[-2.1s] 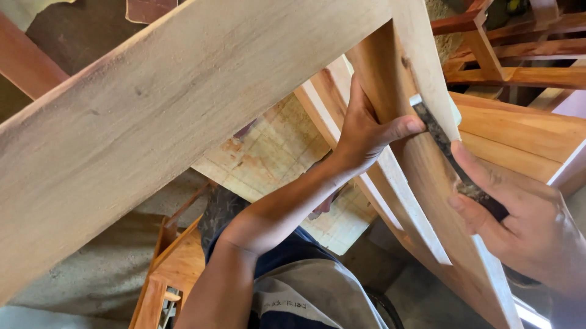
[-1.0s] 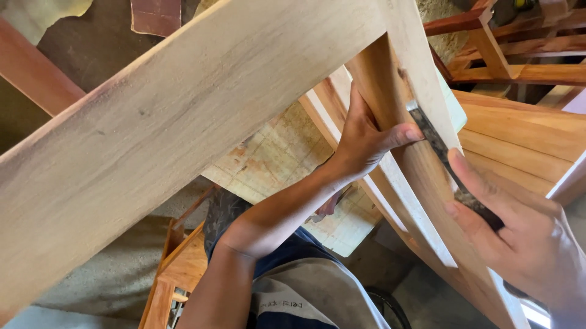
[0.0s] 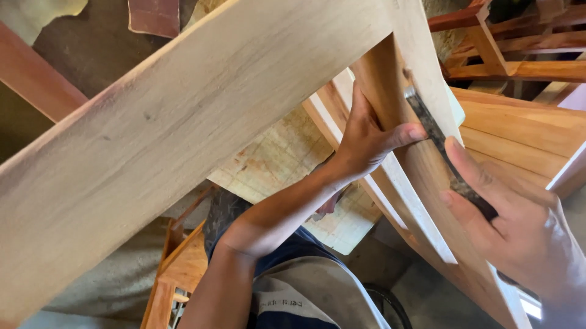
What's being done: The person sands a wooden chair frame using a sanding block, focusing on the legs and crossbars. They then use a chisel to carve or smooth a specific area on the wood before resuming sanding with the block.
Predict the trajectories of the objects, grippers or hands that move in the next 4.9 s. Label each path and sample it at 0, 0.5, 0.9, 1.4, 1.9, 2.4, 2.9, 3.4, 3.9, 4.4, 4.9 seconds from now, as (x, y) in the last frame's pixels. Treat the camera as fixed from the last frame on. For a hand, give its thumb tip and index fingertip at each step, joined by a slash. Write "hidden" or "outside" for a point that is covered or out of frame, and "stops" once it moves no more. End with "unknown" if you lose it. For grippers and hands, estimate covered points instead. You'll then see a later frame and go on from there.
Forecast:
metal chisel with dark handle: (461, 185) (468, 191) (460, 190) (466, 175) (464, 191) (459, 240) (337, 181) (319, 168) stops
folded reddish-brown sandpaper: (245, 137) (245, 137) (245, 137) (245, 137) (245, 137) (245, 137) (245, 137) (245, 137) (307, 173) (464, 240) (440, 165)
left hand: (420, 130)/(393, 70) (418, 131)/(392, 74) (417, 131)/(392, 73) (423, 132)/(395, 77) (416, 130)/(389, 71) (373, 134)/(369, 111) (368, 97)/(389, 86) (346, 102)/(362, 45) (322, 90)/outside (366, 20)/outside outside
right hand: (456, 190)/(459, 145) (461, 200)/(468, 155) (455, 193)/(460, 150) (460, 184)/(474, 133) (458, 198)/(462, 156) (440, 245)/(451, 217) (304, 161)/(304, 140) (222, 143)/(235, 109) (313, 159)/(318, 155) (428, 157)/(438, 186) (428, 110)/(430, 127)

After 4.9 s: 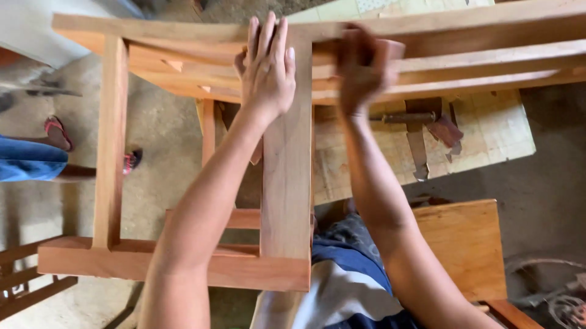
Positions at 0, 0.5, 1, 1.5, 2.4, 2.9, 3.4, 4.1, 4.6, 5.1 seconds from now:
folded reddish-brown sandpaper: (368, 50) (341, 51) (385, 56) (422, 40) outside outside outside (513, 127) outside outside
left hand: (289, 51)/(284, 20) (291, 57)/(283, 24) (257, 54)/(253, 29) (269, 58)/(267, 29) (330, 162)/(330, 154) (326, 161)/(328, 153) (330, 163)/(333, 158) (504, 19)/(557, 3) (387, 41)/(368, 13) outside/(388, 30)
right hand: (368, 32)/(381, 33) (351, 33)/(358, 30) (399, 33)/(413, 41) (400, 20)/(410, 37) outside/(581, 14) outside (585, 14)/outside (500, 137)/(514, 117) (515, 25)/outside (565, 26)/(582, 1)

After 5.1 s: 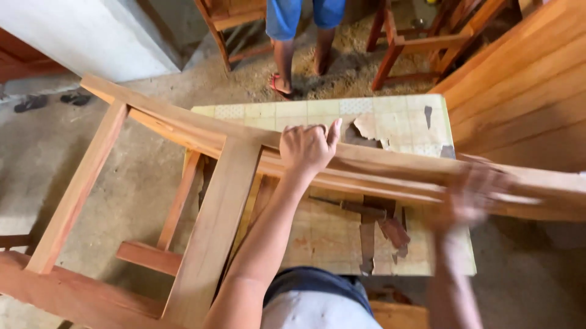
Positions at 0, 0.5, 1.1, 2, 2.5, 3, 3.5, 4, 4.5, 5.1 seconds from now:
folded reddish-brown sandpaper: (476, 175) (435, 169) (572, 184) outside outside (549, 199) outside outside outside outside
left hand: (339, 123)/(321, 149) (392, 154)/(376, 166) (437, 166)/(427, 172) (448, 155)/(434, 153) (437, 164)/(421, 167) (440, 166)/(422, 173) (523, 180)/(496, 185) (585, 192)/(547, 196) (574, 187)/(556, 194) outside
right hand: (471, 180)/(479, 167) (438, 196)/(430, 179) (562, 206)/(565, 182) (489, 209)/(488, 191) outside (562, 215)/(542, 199) outside outside outside outside

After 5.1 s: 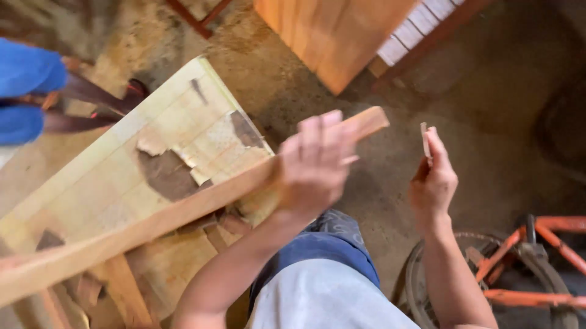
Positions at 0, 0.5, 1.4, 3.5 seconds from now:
folded reddish-brown sandpaper: (426, 143) (362, 145) (197, 203) (317, 150)
left hand: (347, 156)/(344, 124) (190, 217)/(171, 204) (9, 290)/(49, 267) outside
right hand: (427, 159)/(427, 132) (373, 157)/(362, 126) (207, 214)/(176, 202) (334, 167)/(307, 142)

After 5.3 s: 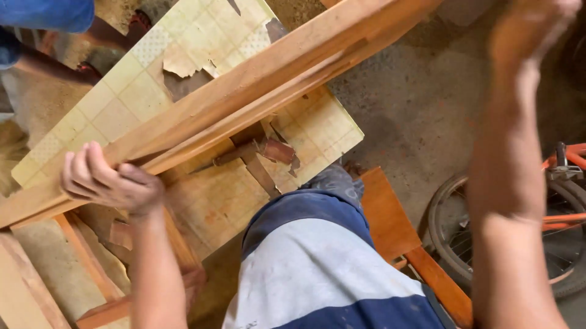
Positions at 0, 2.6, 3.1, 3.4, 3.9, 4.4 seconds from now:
metal chisel with dark handle: (224, 158) hidden (580, 5) outside outside outside
left hand: (129, 163)/(97, 145) outside outside (372, 18)/outside outside outside

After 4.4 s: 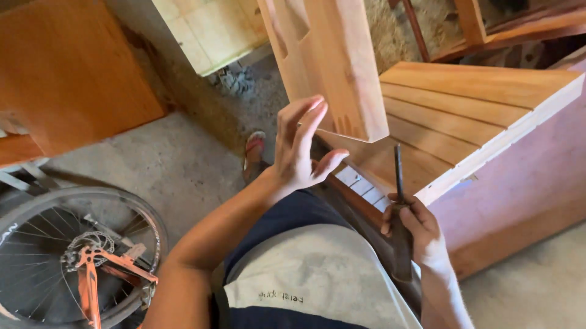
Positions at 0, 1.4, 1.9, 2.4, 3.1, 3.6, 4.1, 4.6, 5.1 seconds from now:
metal chisel with dark handle: (401, 210) (392, 215) (402, 191) (416, 207) (434, 211) (314, 198) (235, 48) (272, 57) (276, 57)
left hand: (347, 151)/(327, 107) (351, 147)/(359, 150) (346, 146)/(355, 142) (353, 138)/(371, 111) (351, 126)/(360, 109) (353, 120)/(360, 100) (352, 88)/(336, 84) (341, 110)/(371, 117) (340, 110)/(369, 118)
right hand: (403, 210)/(393, 193) (408, 213)/(392, 169) (422, 192)/(404, 147) (436, 209)/(407, 168) (459, 217)/(449, 198) (324, 205)/(343, 205) (243, 54)/(289, 77) (277, 66)/(301, 100) (280, 66)/(301, 102)

